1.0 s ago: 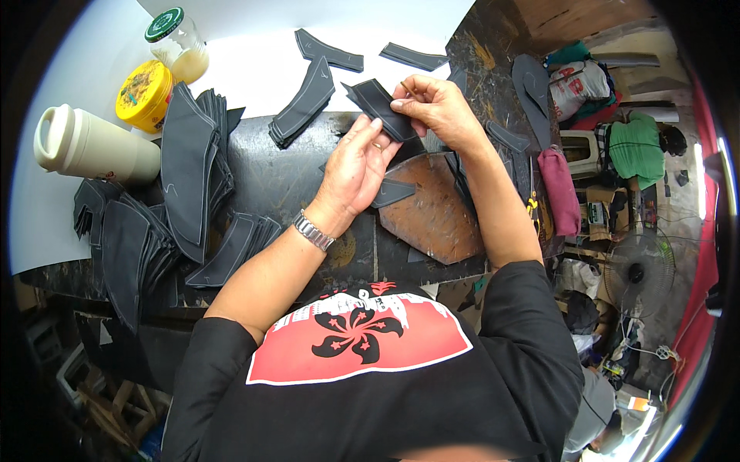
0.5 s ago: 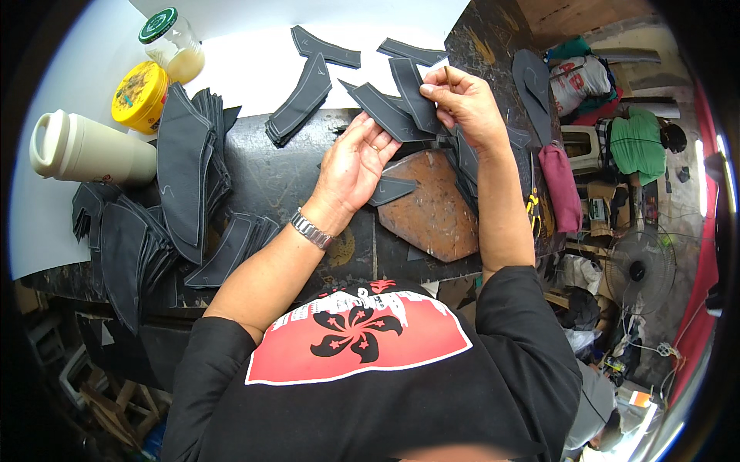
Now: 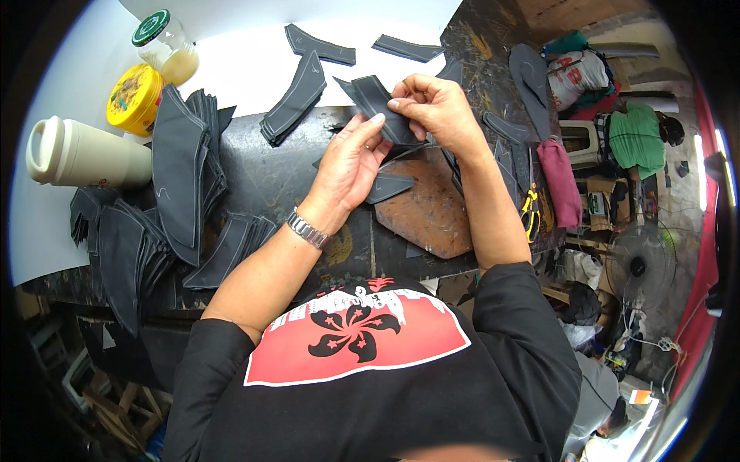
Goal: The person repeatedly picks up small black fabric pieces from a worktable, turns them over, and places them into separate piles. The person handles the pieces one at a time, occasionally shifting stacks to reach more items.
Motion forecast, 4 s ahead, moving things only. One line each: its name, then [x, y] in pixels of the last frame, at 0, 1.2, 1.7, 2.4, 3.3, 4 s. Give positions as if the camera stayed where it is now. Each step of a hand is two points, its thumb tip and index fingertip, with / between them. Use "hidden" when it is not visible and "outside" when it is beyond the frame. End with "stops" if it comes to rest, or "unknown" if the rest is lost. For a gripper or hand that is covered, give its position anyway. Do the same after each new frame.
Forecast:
stack of black fabric pieces: [384, 118] [436, 196] [443, 203] [442, 202] [443, 203] hidden
small black fabric piece: [379, 104] [448, 73] [438, 80] [426, 62] [409, 71] [414, 72]
small black fabric piece: [451, 73] [451, 73] [438, 86] [411, 74] stops
left hand: [372, 116]/[383, 103] [440, 185]/[456, 190] [445, 196]/[458, 199] stops
right hand: [388, 104]/[390, 100] [468, 73]/[459, 65] [448, 86]/[438, 69] [428, 61]/[426, 52] [411, 73]/[409, 61] [431, 79]/[427, 55]

